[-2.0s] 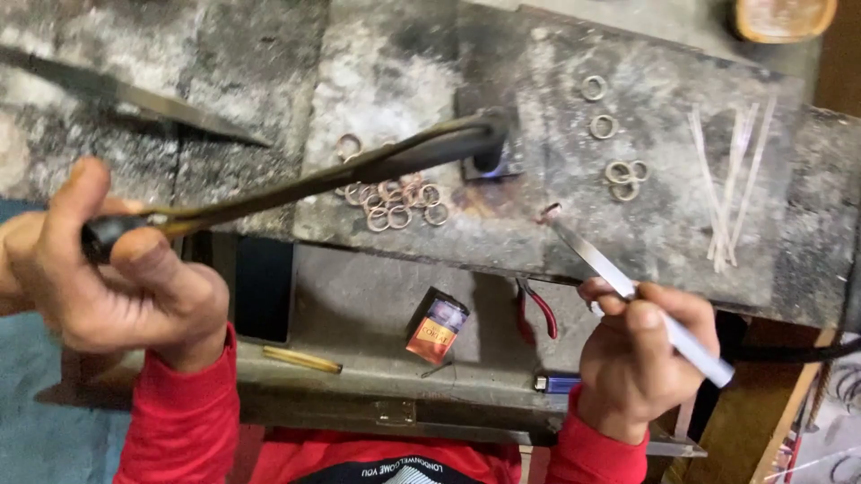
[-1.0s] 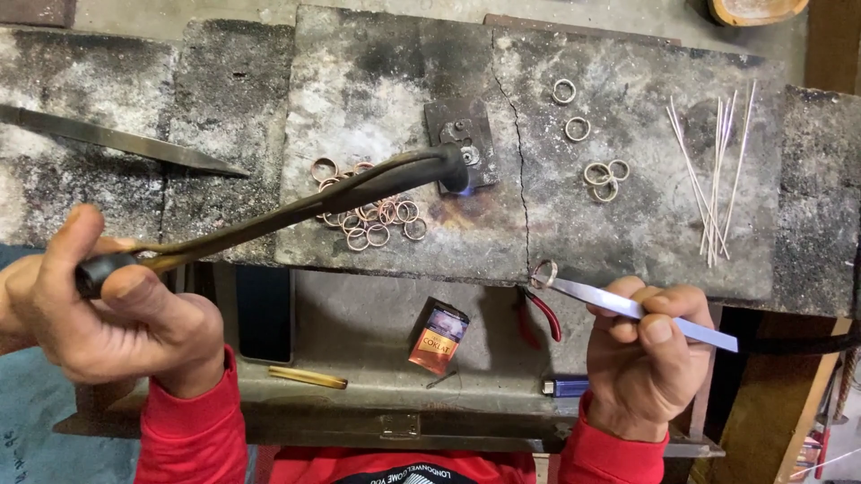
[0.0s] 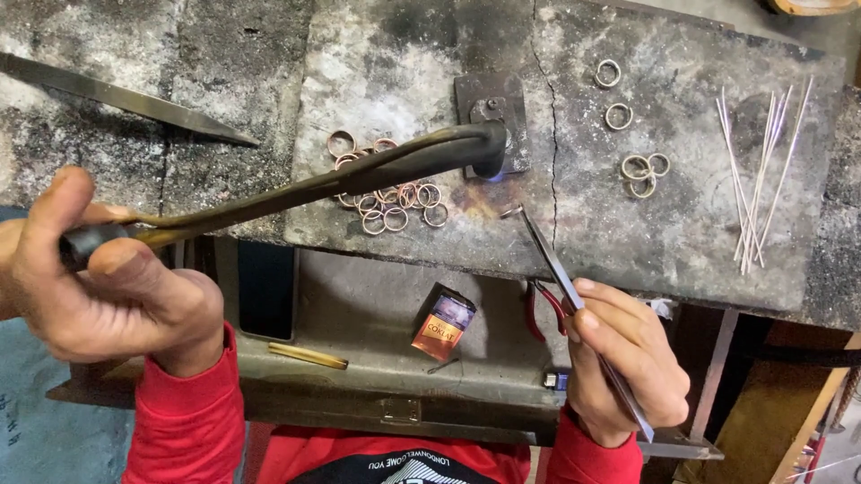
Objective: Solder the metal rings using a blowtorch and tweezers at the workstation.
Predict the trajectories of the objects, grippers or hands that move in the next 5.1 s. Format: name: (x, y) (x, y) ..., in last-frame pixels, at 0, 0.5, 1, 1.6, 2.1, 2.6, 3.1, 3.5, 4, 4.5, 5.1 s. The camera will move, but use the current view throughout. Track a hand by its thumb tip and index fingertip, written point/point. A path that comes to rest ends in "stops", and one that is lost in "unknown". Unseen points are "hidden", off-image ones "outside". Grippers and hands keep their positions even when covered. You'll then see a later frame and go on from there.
blowtorch with brass neck: (282, 199) (282, 198) (281, 196) (274, 194) (271, 184) (262, 157) (295, 178) (306, 175) (316, 195) (313, 223) (327, 231)
steel tweezers: (587, 323) (588, 326) (594, 330) (611, 349) (524, 302) (742, 255) (723, 240) (540, 316) (567, 333) (587, 324) (590, 325)
small metal ring: (511, 211) (509, 216) (511, 221) (511, 221) (426, 187) hidden hidden hidden hidden hidden hidden
small metal ring: (618, 116) (618, 116) (618, 116) (618, 116) (618, 116) (618, 116) (605, 122) (489, 190) (495, 200) stops
left hand: (102, 259)/(73, 179) (105, 257)/(77, 179) (100, 255)/(73, 181) (94, 256)/(63, 181) (101, 267)/(46, 165) (104, 244)/(81, 188) (156, 233)/(101, 181) (169, 225)/(135, 177) (168, 235)/(143, 179) (149, 274)/(108, 202) (164, 283)/(99, 202)
right hand: (576, 323)/(580, 322) (572, 330)/(583, 326) (575, 328)/(588, 330) (606, 344)/(610, 320) (508, 295)/(514, 267) (728, 220)/(742, 217) (697, 205)/(723, 187) (531, 316)/(521, 321) (563, 334)/(566, 315) (584, 323)/(586, 308) (581, 317)/(589, 305)

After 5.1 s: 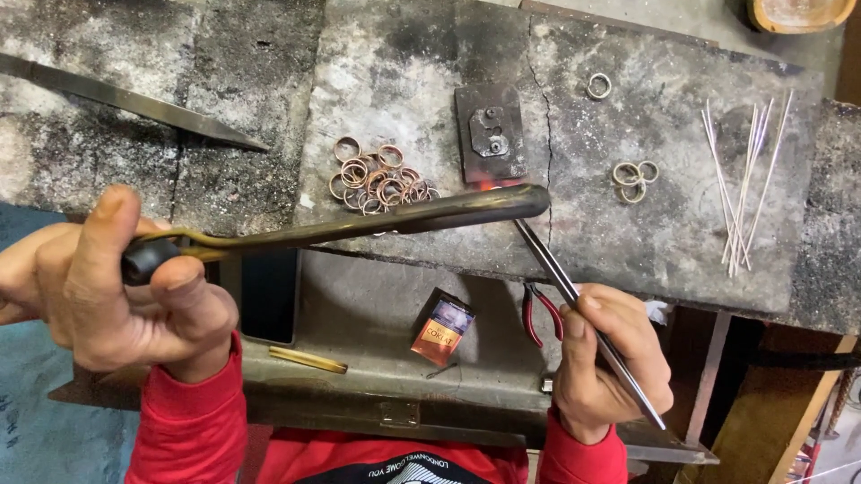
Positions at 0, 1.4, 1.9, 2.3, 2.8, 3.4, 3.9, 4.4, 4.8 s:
blowtorch with brass neck: (336, 229) (314, 223) (317, 221) (335, 222) (319, 223) (318, 224) (311, 215) (334, 222) (336, 222)
steel tweezers: (589, 323) (572, 320) stops
left hand: (183, 274)/(123, 196) (155, 281)/(72, 192) (151, 271)/(87, 185) (167, 272)/(104, 185) (146, 272)/(88, 177) (153, 262)/(112, 179) (144, 261)/(94, 172) (197, 252)/(155, 182) (207, 252)/(160, 183)
right hand: (580, 315)/(588, 304) (560, 321)/(570, 318) (557, 315)/(565, 315) (558, 313)/(566, 313) stops

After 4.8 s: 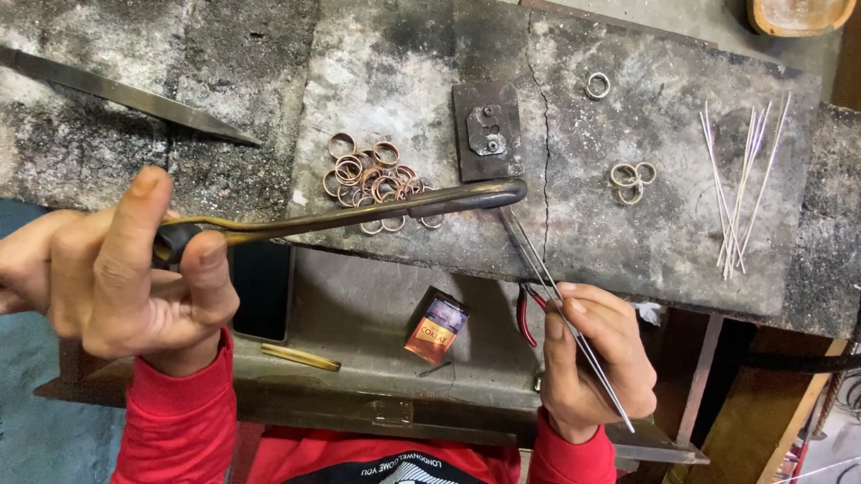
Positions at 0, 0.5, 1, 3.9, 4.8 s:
blowtorch with brass neck: (336, 218) (337, 216) (320, 214) (247, 183) (327, 207)
steel tweezers: (568, 320) (568, 319) (566, 317) (740, 272) (618, 316)
thin silver solder wire: (721, 188) (721, 188) (721, 188) (740, 194) (545, 266)
left hand: (203, 247)/(154, 175) (205, 243)/(157, 175) (149, 253)/(103, 170) (83, 256)/(125, 299) (183, 240)/(130, 162)
right hand: (558, 317)/(572, 309) (558, 316)/(571, 308) (557, 315)/(569, 306) (724, 256)/(732, 259) (622, 315)/(648, 331)

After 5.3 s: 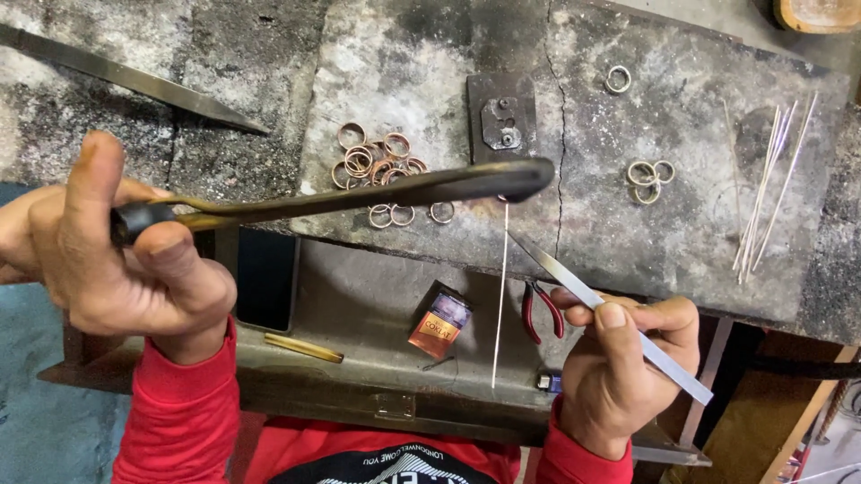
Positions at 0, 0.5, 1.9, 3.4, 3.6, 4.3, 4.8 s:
blowtorch with brass neck: (330, 202) (327, 201) (326, 202) (293, 190) (295, 187) (310, 183) (322, 206)
steel tweezers: (609, 316) (604, 314) (608, 305) (648, 334) (563, 329) (620, 301) (583, 323)
thin silver solder wire: (500, 293) (495, 287) (497, 281) (586, 224) stops
left hand: (157, 236)/(103, 143) (153, 239)/(93, 142) (149, 241)/(84, 137) (108, 251)/(41, 161) (113, 244)/(36, 155) (135, 234)/(76, 145) (147, 242)/(101, 151)
right hand: (612, 305)/(632, 323) (606, 305)/(628, 322) (608, 294)/(631, 315) (628, 307)/(650, 305) (541, 304)/(559, 296) (612, 283)/(619, 282) (565, 309)/(584, 307)

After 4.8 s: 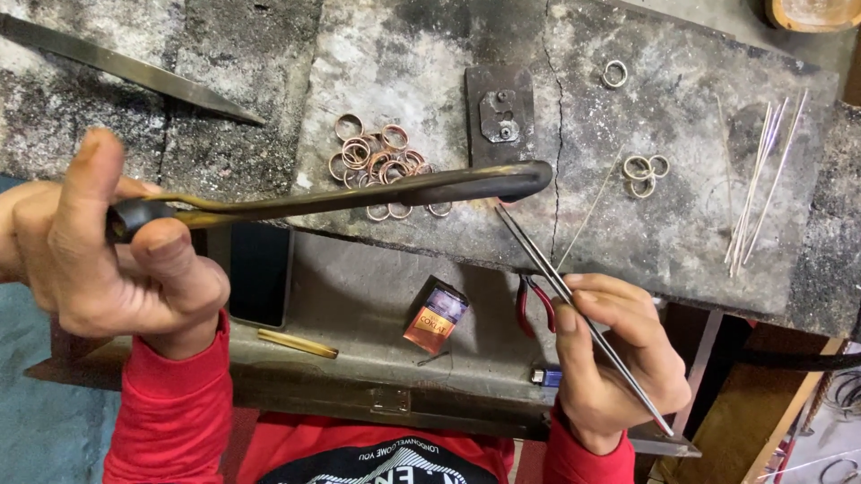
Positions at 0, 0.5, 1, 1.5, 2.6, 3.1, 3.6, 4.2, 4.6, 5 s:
blowtorch with brass neck: (327, 200) (326, 208) (292, 205) (280, 203) (331, 190) (344, 197) stops
steel tweezers: (584, 319) (578, 318) (674, 323) (646, 310) (624, 318) (611, 306) (610, 306) (609, 300) (608, 299) (711, 312)
thin silver solder wire: (588, 215) (588, 215) (588, 215) (614, 226) (508, 294) (505, 266) (507, 280) (503, 272) (500, 272) (605, 224)
left hand: (152, 235)/(104, 142) (146, 249)/(84, 148) (112, 244)/(113, 196) (110, 256)/(131, 232) (157, 246)/(83, 147) (172, 240)/(115, 139) (171, 240)/(115, 141) (171, 235)/(118, 140) (171, 238)/(115, 142) (171, 239)/(123, 141)
right hand: (566, 304)/(585, 303) (558, 301)/(577, 294) (671, 307)/(685, 306) (646, 287)/(659, 282) (618, 305)/(628, 309) (612, 299)/(619, 305) (611, 297)/(618, 303) (610, 289)/(614, 295) (612, 289)/(615, 294) (715, 292)/(721, 299)

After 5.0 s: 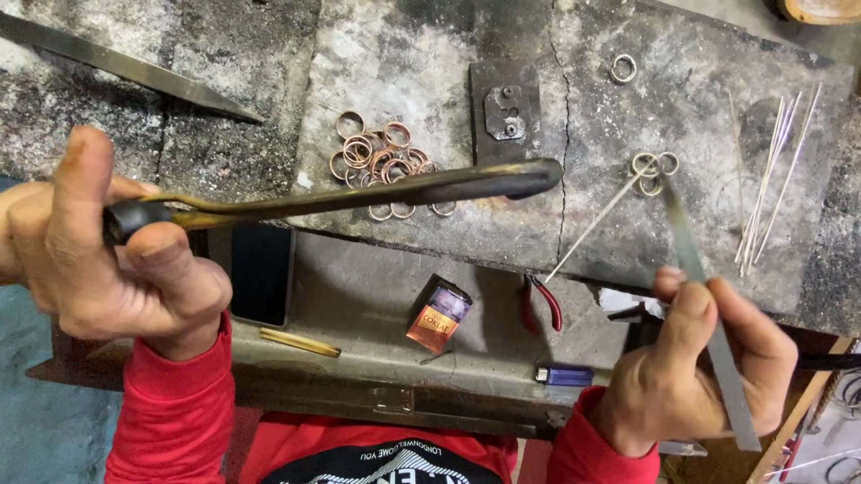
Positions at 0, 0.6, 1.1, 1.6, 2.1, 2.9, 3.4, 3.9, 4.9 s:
blowtorch with brass neck: (331, 200) (311, 171) (312, 196) (297, 191) (301, 193) (297, 189) (297, 189) (299, 187) (291, 188)
steel tweezers: (708, 312) (590, 321) (576, 313) (575, 319) (574, 323) (662, 316) (663, 317) (663, 315) (581, 324)
small metal ring: hidden (510, 187) (520, 189) (518, 193) (514, 197) (576, 262) (570, 264) (564, 259) (512, 200)
left hand: (144, 243)/(91, 141) (146, 225)/(76, 137) (119, 254)/(50, 162) (106, 245)/(32, 160) (112, 243)/(47, 158) (114, 238)/(60, 153) (119, 236)/(63, 152) (120, 234)/(65, 153) (105, 235)/(54, 155)
right hand: (712, 291)/(718, 298) (571, 293)/(585, 289) (563, 301)/(578, 305) (562, 303)/(575, 311) (560, 310)/(575, 312) (691, 321)/(675, 314) (691, 322)/(673, 315) (699, 321)/(669, 314) (570, 321)/(576, 317)

